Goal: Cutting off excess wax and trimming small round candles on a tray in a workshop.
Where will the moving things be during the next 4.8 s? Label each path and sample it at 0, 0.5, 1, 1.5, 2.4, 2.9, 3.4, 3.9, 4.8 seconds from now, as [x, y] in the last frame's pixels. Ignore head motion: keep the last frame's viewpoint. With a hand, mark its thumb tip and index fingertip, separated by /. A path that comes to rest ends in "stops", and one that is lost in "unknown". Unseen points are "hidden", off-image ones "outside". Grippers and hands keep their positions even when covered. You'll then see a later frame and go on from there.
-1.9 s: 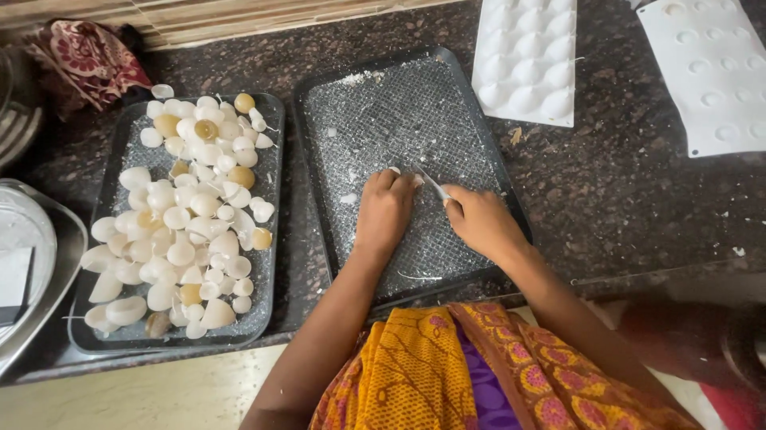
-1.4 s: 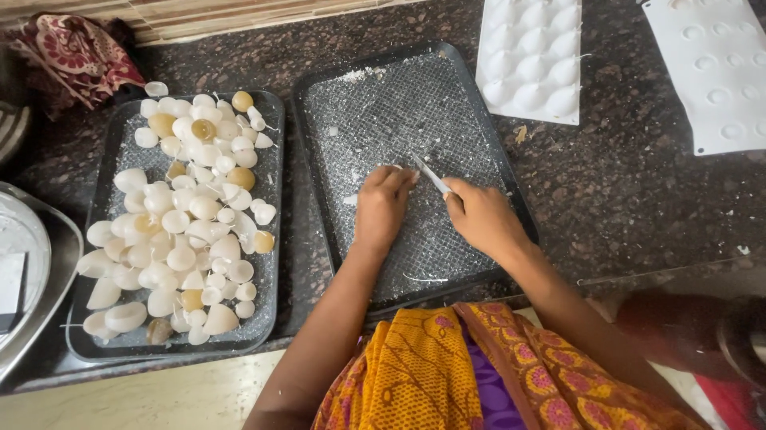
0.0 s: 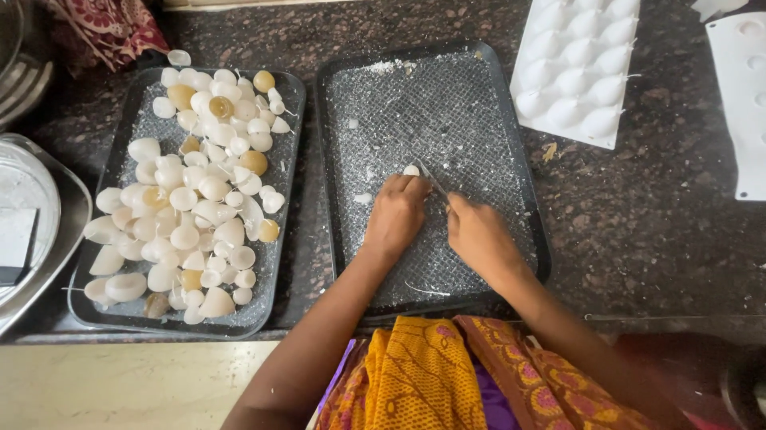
blue-handled knife: [440, 190] [436, 188] [477, 189] [453, 188] [463, 188] [442, 192] [433, 178] [456, 215] [463, 186]
left hand: [419, 191]/[425, 186] [417, 192]/[425, 184] [426, 186]/[425, 178] [431, 193]/[434, 178] [431, 190]/[427, 180] [424, 188]/[425, 181] [420, 188]/[418, 178] [401, 195]/[408, 160] [288, 89]/[287, 87]
right hand: [451, 212]/[451, 195] [449, 212]/[448, 193] [488, 206]/[488, 197] [459, 205]/[460, 193] [471, 207]/[472, 199] [455, 215]/[455, 201] [451, 200]/[447, 186] [456, 229]/[455, 220] [474, 206]/[479, 203]

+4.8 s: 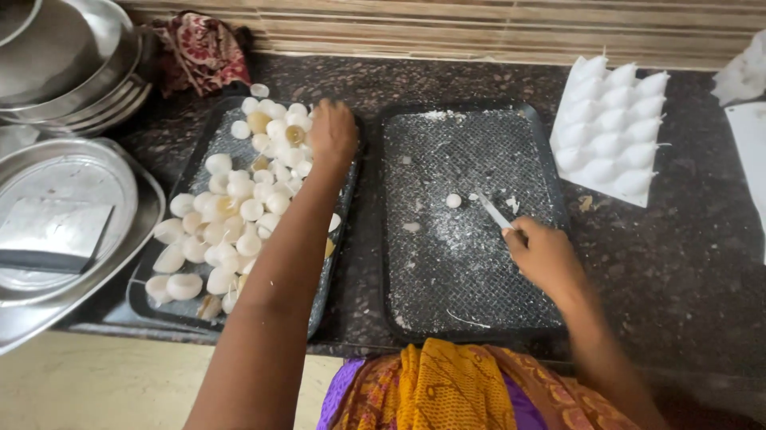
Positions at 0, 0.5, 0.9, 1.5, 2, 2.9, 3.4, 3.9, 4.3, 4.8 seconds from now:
blue-handled knife: [498, 216] [492, 220] [512, 198] [497, 214] [487, 209] [492, 207] [481, 197] [470, 185] [470, 185] [482, 197]
small white wax candle piece: hidden hidden [443, 210] [439, 214] [436, 217] [468, 199] hidden hidden hidden hidden
left hand: [342, 119]/[341, 117] [331, 119]/[332, 121] [448, 215]/[448, 202] [455, 191]/[454, 184] [441, 217]/[437, 202] [476, 200]/[471, 191] stops
right hand: [508, 234]/[512, 233] [500, 234]/[504, 234] [517, 219]/[516, 217] [500, 227]/[498, 220] [494, 224]/[493, 221] [497, 223]/[501, 222] [496, 216]/[496, 209] [493, 207]/[490, 199] [488, 204]/[486, 202] [498, 222]/[497, 209]

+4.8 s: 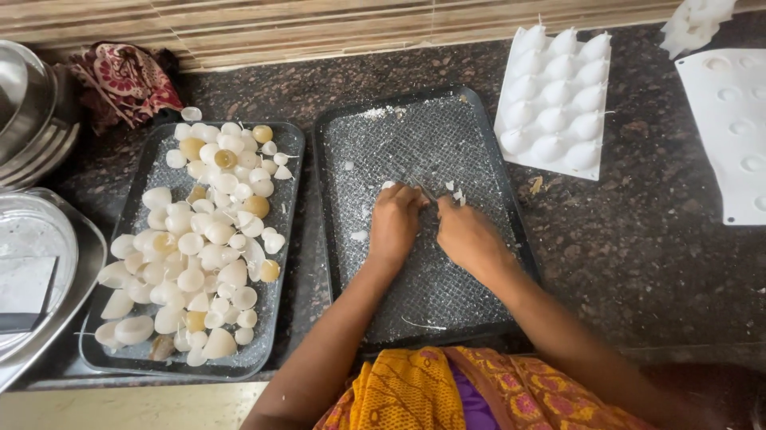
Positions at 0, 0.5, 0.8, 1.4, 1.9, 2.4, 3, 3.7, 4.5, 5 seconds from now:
blue-handled knife: [431, 197] [436, 203] [435, 207] [436, 204] [435, 202] [429, 198] [434, 202] [443, 217] [440, 212] [458, 226]
small white wax candle piece: hidden [422, 197] hidden hidden hidden hidden hidden [430, 210] [431, 208] [436, 204]
left hand: [422, 197]/[419, 193] [424, 197]/[419, 195] [419, 201]/[416, 199] [426, 208]/[424, 202] stops
right hand: [449, 221]/[449, 207] [454, 221]/[451, 210] [446, 216]/[446, 229] [452, 226]/[458, 222] [453, 226]/[455, 218] [449, 223]/[450, 217] [448, 222]/[450, 214] [460, 241]/[463, 236] [456, 238]/[459, 228] [473, 240]/[472, 240]

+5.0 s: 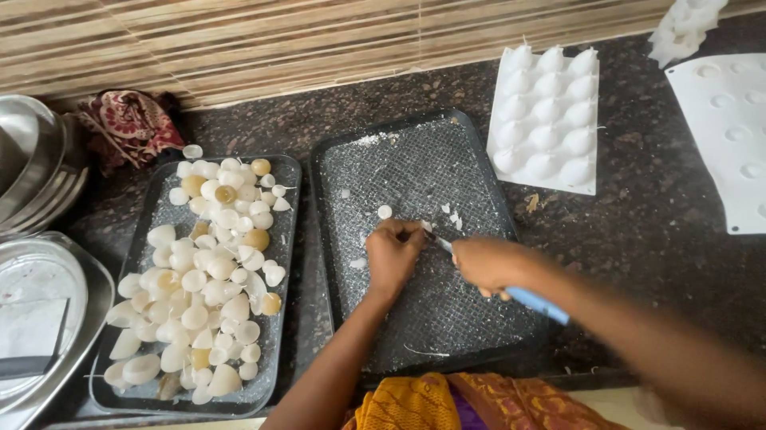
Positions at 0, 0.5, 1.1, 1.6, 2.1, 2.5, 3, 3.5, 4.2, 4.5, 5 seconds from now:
blue-handled knife: [449, 246] [494, 242] [480, 252] [500, 319] [478, 281] [453, 257] [445, 247] [503, 266] [440, 232] [438, 250] [472, 220]
left hand: [418, 231]/[418, 228] [416, 231]/[418, 227] [417, 233]/[416, 228] [420, 228]/[420, 232] [418, 225]/[417, 225] [419, 226]/[418, 222] [423, 230]/[421, 220] [423, 232]/[423, 220] [413, 230]/[409, 218] [406, 229]/[408, 220] [376, 223]/[372, 208]
right hand: [464, 260]/[465, 259] [459, 240]/[470, 246] [446, 246]/[460, 251] [455, 273]/[458, 274] [447, 266]/[455, 281] [456, 267]/[464, 271] [466, 269]/[469, 255] [475, 257]/[475, 256] [446, 245]/[452, 250] [450, 263]/[457, 268] [476, 230]/[485, 231]

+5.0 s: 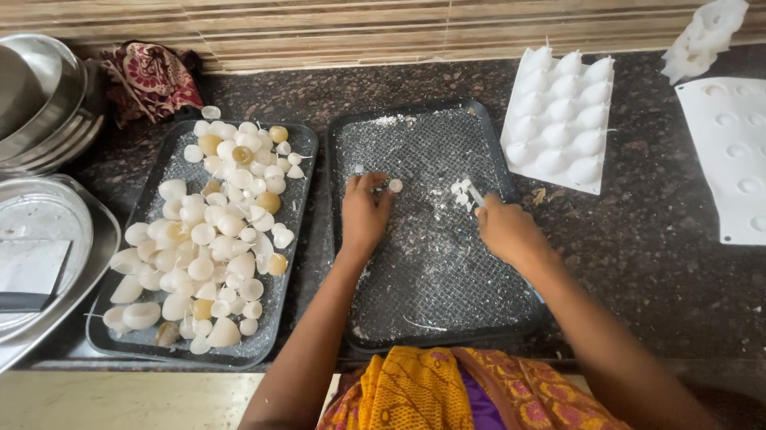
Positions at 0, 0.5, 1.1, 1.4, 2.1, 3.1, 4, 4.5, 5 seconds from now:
blue-handled knife: [478, 198] [460, 222] [502, 216] [525, 184] [499, 170] [507, 236] [502, 262] [455, 225] [451, 214]
small round white candle: [395, 185] [430, 216] [432, 217] [432, 219] hidden [431, 215] [427, 209] [429, 208] [431, 203]
left hand: [386, 190]/[384, 175] [434, 223]/[428, 210] [430, 219]/[430, 207] [425, 218]/[429, 208] [424, 219]/[424, 212] [430, 212]/[429, 205] [428, 211]/[425, 200] [421, 210]/[422, 196] [434, 214]/[423, 205]
right hand: [481, 208]/[489, 211] [477, 235]/[478, 237] [477, 213]/[475, 213] [467, 214]/[471, 216] [443, 215]/[454, 209] [470, 241]/[475, 244] [468, 242]/[466, 247] [463, 237]/[468, 242] [472, 227]/[471, 221]

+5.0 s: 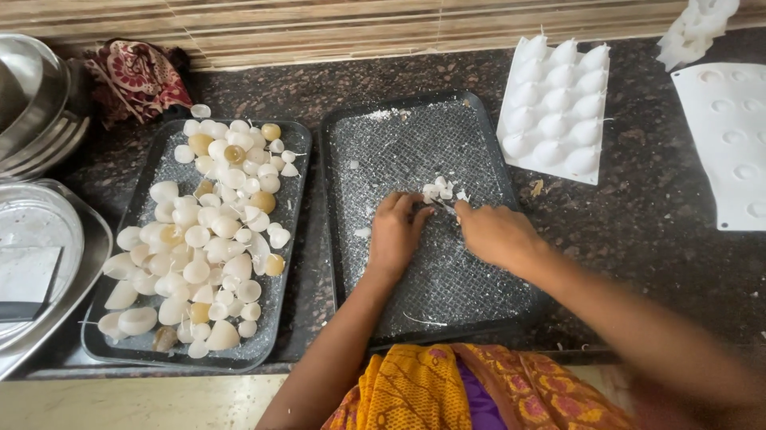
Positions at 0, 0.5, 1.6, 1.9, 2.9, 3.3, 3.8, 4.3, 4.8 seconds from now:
blue-handled knife: [449, 209] [450, 204] [480, 241] [502, 255] [442, 206] [437, 201] [488, 198] [480, 192] [479, 248]
left hand: [431, 210]/[420, 201] [423, 200]/[420, 198] [414, 208]/[418, 203] [416, 199]/[411, 198] stops
right hand: [470, 222]/[469, 215] [470, 208]/[456, 196] [440, 211]/[437, 203] [443, 212]/[449, 209] [446, 211]/[455, 213] [446, 213]/[453, 209] [456, 200]/[460, 207] [448, 196]/[457, 203] [435, 217]/[437, 213]

